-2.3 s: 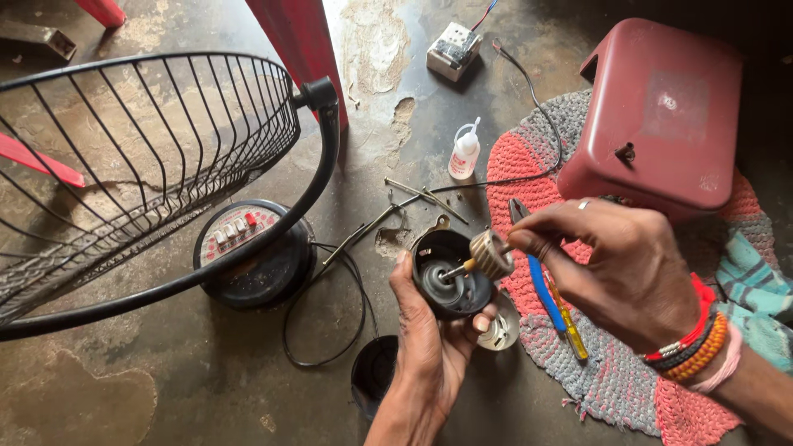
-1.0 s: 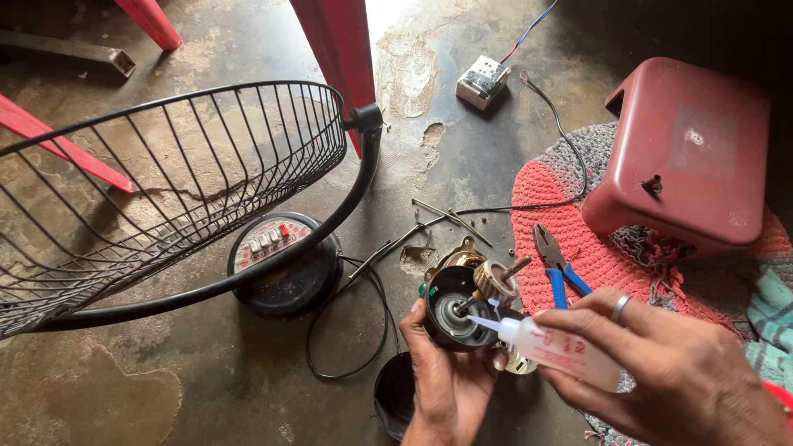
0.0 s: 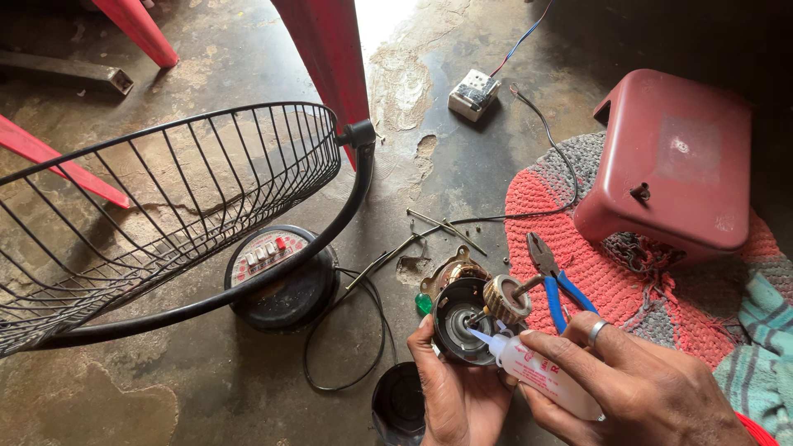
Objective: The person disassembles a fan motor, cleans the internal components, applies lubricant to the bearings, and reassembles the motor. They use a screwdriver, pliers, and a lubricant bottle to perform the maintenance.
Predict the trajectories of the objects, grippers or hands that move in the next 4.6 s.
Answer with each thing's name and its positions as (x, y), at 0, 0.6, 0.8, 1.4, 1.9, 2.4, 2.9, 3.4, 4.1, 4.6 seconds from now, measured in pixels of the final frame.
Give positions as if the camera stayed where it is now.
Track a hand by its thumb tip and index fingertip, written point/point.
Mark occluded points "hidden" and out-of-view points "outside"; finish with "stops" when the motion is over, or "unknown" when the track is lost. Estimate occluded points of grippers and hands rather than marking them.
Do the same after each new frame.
black motor end cover: (468, 322) (470, 321) (469, 319) (474, 321) (459, 311) (433, 290) (421, 280) (399, 276) (401, 271) (424, 287)
metal rotor with shaft: (507, 299) (510, 298) (507, 294) (512, 298) (500, 288) (470, 265) (456, 259) (436, 257) (446, 263) (450, 264)
small white lubricant bottle: (545, 374) (541, 372) (548, 372) (551, 376) (544, 354) (513, 188) (482, 180) stops
left hand: (421, 317)/(481, 297) (426, 318)/(480, 301) (421, 311)/(476, 294) (428, 315)/(476, 300) (419, 309)/(471, 299) (396, 277)/(452, 280) (386, 266)/(431, 269) (359, 259)/(406, 261) (368, 260)/(421, 270) (384, 269)/(451, 277)
right hand: (542, 398)/(539, 333) (533, 391)/(538, 327) (542, 393)/(546, 329) (541, 391)/(548, 329) (555, 379)/(549, 328) (506, 200)/(524, 168) (513, 194)/(524, 178) (496, 229)/(482, 215) (488, 268)/(485, 246) (490, 252)/(477, 227)

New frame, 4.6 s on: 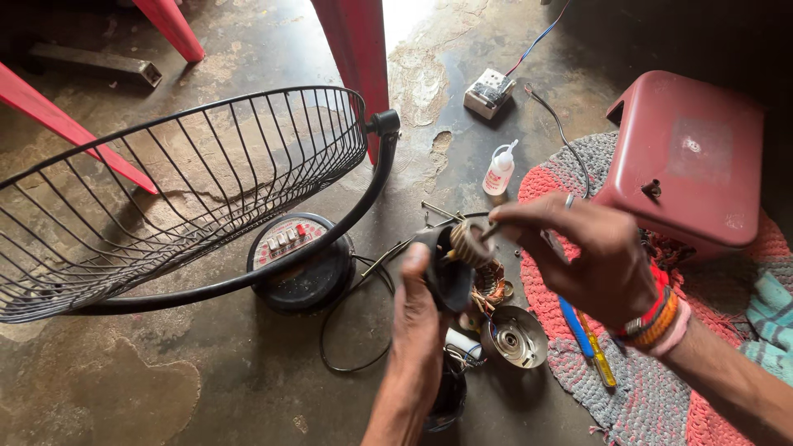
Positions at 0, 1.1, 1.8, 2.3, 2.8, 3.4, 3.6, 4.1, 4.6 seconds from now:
black motor end cover: (444, 268) (451, 272) (455, 280) (457, 276) (475, 291) (470, 285) (461, 285) (429, 264) (415, 249)
metal rotor with shaft: (471, 244) (487, 259) (492, 255) (482, 286) (500, 269) (503, 277) (487, 270) (467, 248) (450, 232)
left hand: (407, 248)/(469, 260) (400, 253)/(460, 257) (415, 262)/(476, 269) (416, 260)/(471, 273) (422, 267)/(488, 269) (418, 266)/(479, 275) (411, 266)/(470, 273) (402, 255)/(450, 260) (402, 242)/(400, 237)
right hand: (509, 233)/(498, 208) (522, 250)/(527, 236) (529, 240)/(532, 232) (514, 297)/(523, 284) (524, 251)/(535, 242) (533, 268)/(542, 255) (555, 251)/(536, 234) (484, 201)/(515, 155) (498, 193)/(504, 151)

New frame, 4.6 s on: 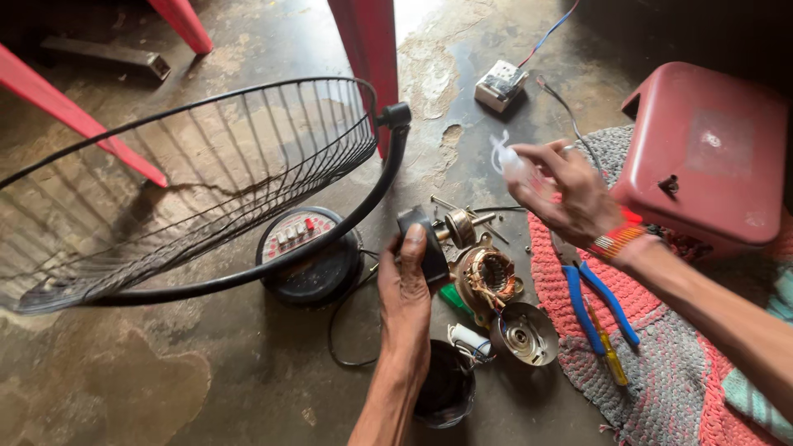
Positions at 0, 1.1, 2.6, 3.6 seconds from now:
black motor end cover: (424, 245) (424, 240) (442, 241) (434, 242)
metal rotor with shaft: (460, 229) (458, 230) (484, 236) (478, 230)
small white lubricant bottle: (523, 175) (567, 258) (627, 253) (627, 283)
left hand: (412, 239)/(409, 234) (428, 237)/(400, 215) (448, 251)/(415, 208) (428, 237)/(428, 219)
right hand: (509, 190)/(515, 147) (535, 250)/(511, 207) (564, 244)/(540, 192) (582, 278)/(556, 225)

